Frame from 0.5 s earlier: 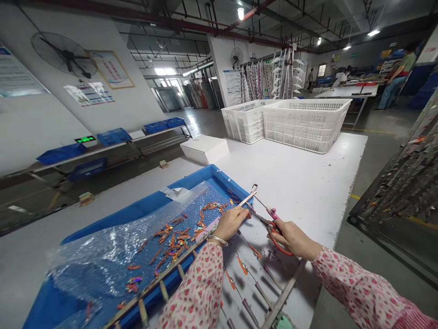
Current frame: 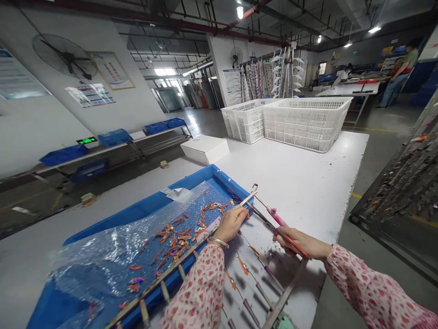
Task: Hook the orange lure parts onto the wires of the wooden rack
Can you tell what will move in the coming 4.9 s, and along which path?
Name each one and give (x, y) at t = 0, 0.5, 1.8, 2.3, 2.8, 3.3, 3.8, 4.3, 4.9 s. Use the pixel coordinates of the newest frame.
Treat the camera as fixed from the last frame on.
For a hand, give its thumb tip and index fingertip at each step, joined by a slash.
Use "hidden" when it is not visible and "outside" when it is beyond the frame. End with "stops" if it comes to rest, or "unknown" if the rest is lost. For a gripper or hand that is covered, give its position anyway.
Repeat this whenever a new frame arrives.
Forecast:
red-handled scissors: (277, 232) (279, 234) (275, 233) (274, 231) (276, 227) (278, 224) (297, 212) (301, 205) (301, 205)
orange lure part: (255, 251) (255, 251) (255, 251) (255, 251) (255, 251) (255, 251) (255, 251) (255, 251) (276, 254)
left hand: (247, 209)/(248, 219) (250, 211)/(250, 219) (249, 212)/(252, 221) (253, 210)/(251, 221) (254, 211)/(252, 221) (255, 210)/(250, 221) (252, 210)/(253, 207) (258, 238)/(257, 237) (280, 249)/(277, 249)
right hand: (276, 237)/(279, 244) (276, 237)/(276, 250) (276, 238)/(277, 237) (277, 235)/(279, 232) (279, 233)/(283, 229) (278, 229)/(284, 225) (294, 215)/(298, 220) (278, 251)/(279, 246) (287, 258)/(283, 244)

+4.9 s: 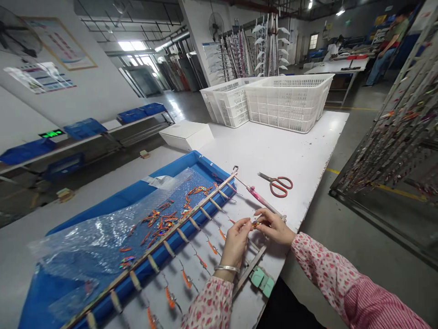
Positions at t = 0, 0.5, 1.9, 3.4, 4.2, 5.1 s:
orange lure part: (251, 226) (250, 229) (237, 229) (236, 218) (237, 217) (236, 225)
right hand: (257, 227)/(255, 217) (259, 231)/(256, 225) (254, 234)/(256, 229) (227, 200)/(225, 202) (226, 197)/(224, 199) (237, 221)/(241, 223)

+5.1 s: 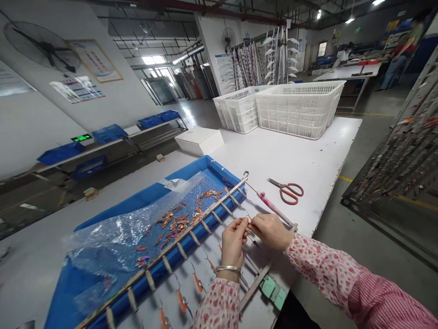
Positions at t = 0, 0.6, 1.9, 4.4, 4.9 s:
orange lure part: (248, 229) (251, 221) (253, 223) (257, 223) (257, 223)
left hand: (249, 218)/(247, 220) (244, 207)/(245, 208) (252, 207)/(254, 212) unknown
right hand: (250, 226)/(253, 228) (241, 195)/(236, 197) (268, 218)/(273, 218) (258, 272)/(255, 268) (267, 257)/(266, 255)

